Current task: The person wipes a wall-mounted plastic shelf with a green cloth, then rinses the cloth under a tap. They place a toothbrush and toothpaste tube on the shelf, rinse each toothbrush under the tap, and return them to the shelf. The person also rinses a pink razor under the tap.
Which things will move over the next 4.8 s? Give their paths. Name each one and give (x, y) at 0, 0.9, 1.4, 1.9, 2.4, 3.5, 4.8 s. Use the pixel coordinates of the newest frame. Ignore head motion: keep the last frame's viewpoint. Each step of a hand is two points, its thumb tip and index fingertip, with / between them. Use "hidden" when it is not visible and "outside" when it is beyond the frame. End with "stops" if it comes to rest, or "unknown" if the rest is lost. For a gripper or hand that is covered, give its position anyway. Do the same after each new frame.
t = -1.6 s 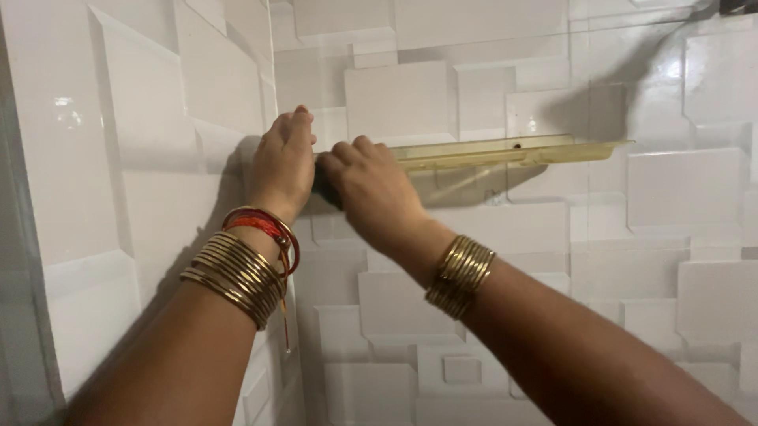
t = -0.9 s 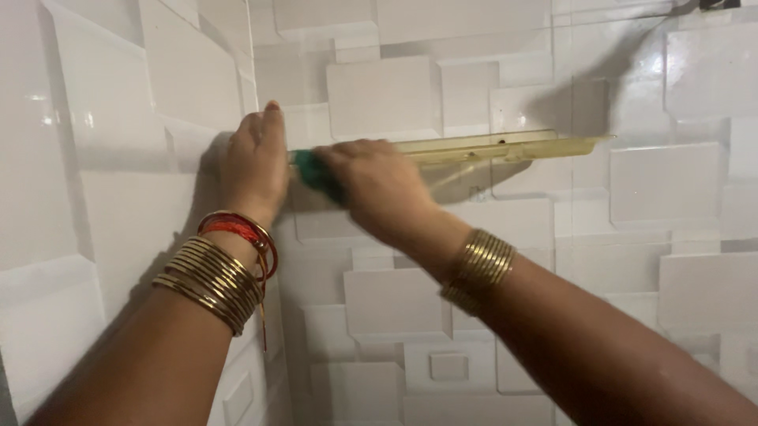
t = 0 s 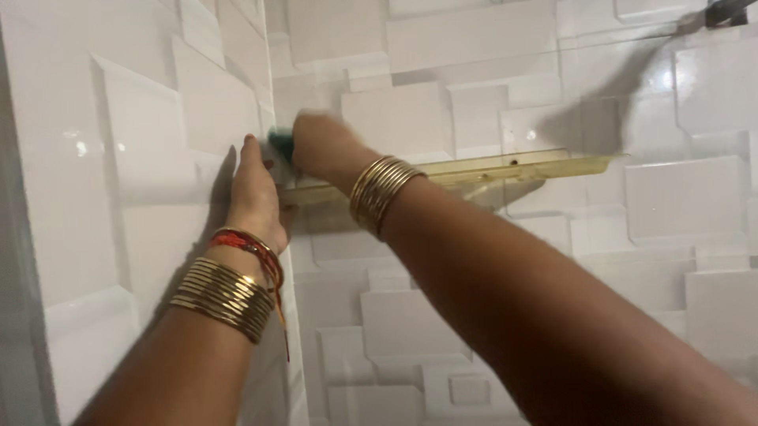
green cloth: (282, 144) (308, 179) (305, 159) (312, 172) (412, 157) (528, 141) (453, 227)
left hand: (248, 137)/(271, 155) (268, 141)/(269, 163) (304, 172)/(290, 182) (296, 176)/(276, 173) (291, 177)/(286, 182) (320, 185)/(315, 191) (323, 187)/(296, 147)
right hand: (290, 158)/(303, 156) (327, 171)/(329, 166) (308, 163)/(319, 146) (318, 169)/(325, 165) (412, 142)/(418, 150) (549, 147)/(528, 134) (435, 256)/(451, 210)

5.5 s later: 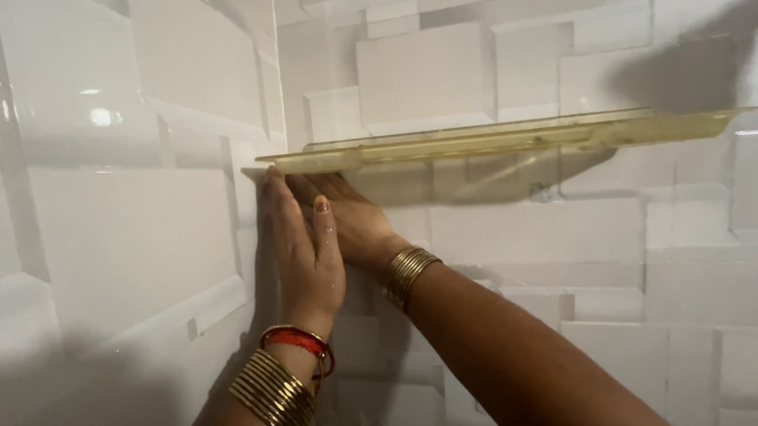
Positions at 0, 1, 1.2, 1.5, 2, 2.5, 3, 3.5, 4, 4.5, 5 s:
green cloth: hidden (548, 215) (688, 180) (516, 235) (651, 216) (698, 146) (649, 70) (610, 87) (414, 102) (332, 121) (279, 85)
left hand: (324, 204)/(275, 174) (349, 229)/(332, 208) (349, 233)/(331, 211) (348, 234)/(332, 209) (350, 232)/(335, 209) (351, 238)/(333, 211) (353, 240)/(332, 210) (357, 237)/(334, 208) (357, 237)/(332, 207) (356, 238)/(329, 209) (357, 240)/(325, 208)
right hand: (297, 230)/(281, 182) (513, 250)/(548, 188) (616, 208)/(689, 154) (478, 271)/(510, 214) (610, 247)/(657, 188) (660, 173)/(668, 128) (635, 63)/(651, 32) (611, 77)/(610, 75) (405, 73)/(418, 72) (336, 116)/(344, 103) (289, 127)/(287, 106)

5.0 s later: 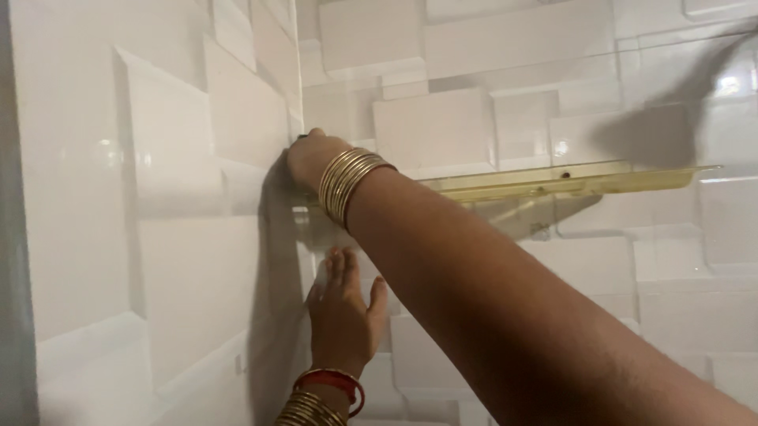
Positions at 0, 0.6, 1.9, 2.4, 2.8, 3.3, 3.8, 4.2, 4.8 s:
green cloth: (303, 138) (508, 106) (565, 332) (664, 390) outside outside outside outside outside
left hand: (377, 280)/(344, 249) (375, 283)/(345, 249) (394, 315)/(371, 282) (479, 401)/(455, 353) outside outside outside outside outside
right hand: (311, 175)/(309, 156) (477, 99)/(487, 79) (593, 365)/(573, 332) (690, 425)/(669, 391) outside outside outside outside outside

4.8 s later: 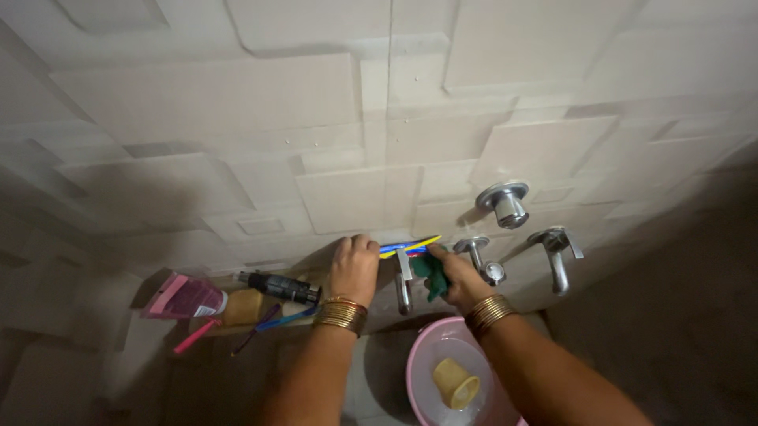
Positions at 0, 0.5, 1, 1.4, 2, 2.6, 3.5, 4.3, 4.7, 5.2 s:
green cloth: (430, 276) (433, 262) (457, 215) (407, 200) hidden hidden hidden hidden hidden hidden
yellow and green toothbrush: (410, 247) (392, 231) (290, 159) (235, 36) hidden hidden hidden hidden hidden hidden
blue toothpaste tube with red cap: (403, 251) (395, 238) (384, 191) (305, 211) hidden hidden hidden hidden hidden hidden
left hand: (370, 255)/(372, 250) (357, 249)/(354, 249) (287, 219)/(292, 217) (299, 206)/(262, 183) unknown
right hand: (431, 243)/(424, 250) (426, 228)/(420, 231) (439, 155)/(423, 161) outside unknown

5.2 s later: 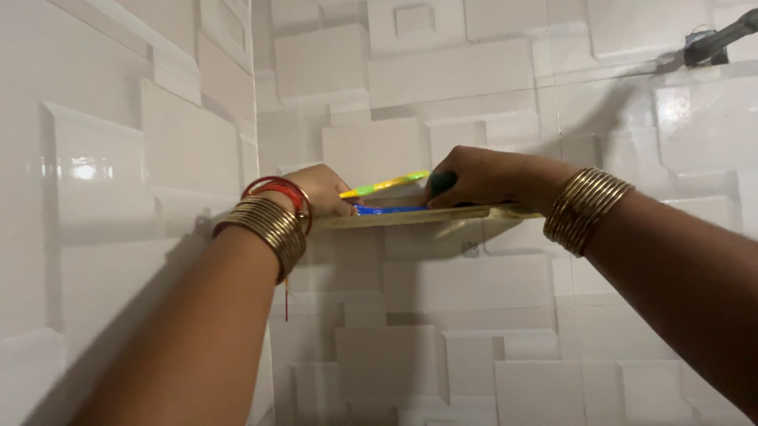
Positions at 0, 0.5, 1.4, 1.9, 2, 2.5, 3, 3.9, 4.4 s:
green cloth: (442, 183) (452, 162) outside outside outside outside outside outside outside
yellow and green toothbrush: (381, 186) (369, 153) (437, 293) outside outside outside outside outside outside
left hand: (351, 217)/(353, 207) (355, 185)/(349, 187) (413, 330)/(431, 327) outside outside outside outside outside outside
right hand: (431, 210)/(426, 206) (437, 159)/(431, 159) (578, 396)/(562, 408) outside outside outside outside outside outside

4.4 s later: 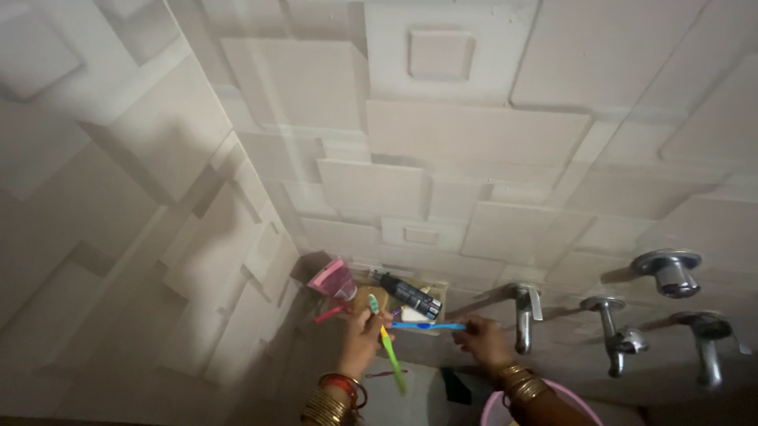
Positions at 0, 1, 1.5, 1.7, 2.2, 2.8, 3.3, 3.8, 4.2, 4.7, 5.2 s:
yellow and green toothbrush: (387, 346) (375, 363) (358, 384) (358, 380) (384, 374) (418, 347) stops
blue toothbrush: (424, 325) (362, 367) (355, 384) (358, 381) (383, 368) (416, 340) (419, 336) (417, 333) (418, 329) (415, 338) (415, 337)
purple toothbrush: hidden hidden (376, 341) (377, 346) (415, 327) (496, 357) hidden hidden hidden hidden hidden
plain yellow toothbrush: hidden hidden hidden hidden (435, 324) (528, 351) (481, 374) (479, 363) (483, 365) (480, 369) (491, 385)
left hand: (382, 313)/(389, 317) (371, 323)/(379, 320) (366, 335)/(369, 341) (364, 338)/(368, 339) (376, 333)/(380, 331) (401, 323)/(397, 320) (399, 329)/(399, 327) (397, 342)/(401, 349) (398, 344)/(402, 350) (397, 346)/(401, 348) (443, 366)/(439, 361)
right hand: (456, 332)/(455, 324) (406, 322)/(398, 317) (409, 326)/(402, 317) (413, 336)/(396, 323) (415, 322)/(412, 314) (512, 328)/(504, 328) (455, 346)/(457, 341) (461, 334)/(461, 334) (463, 336)/(464, 337) (462, 344)/(457, 342) (476, 358)/(467, 373)

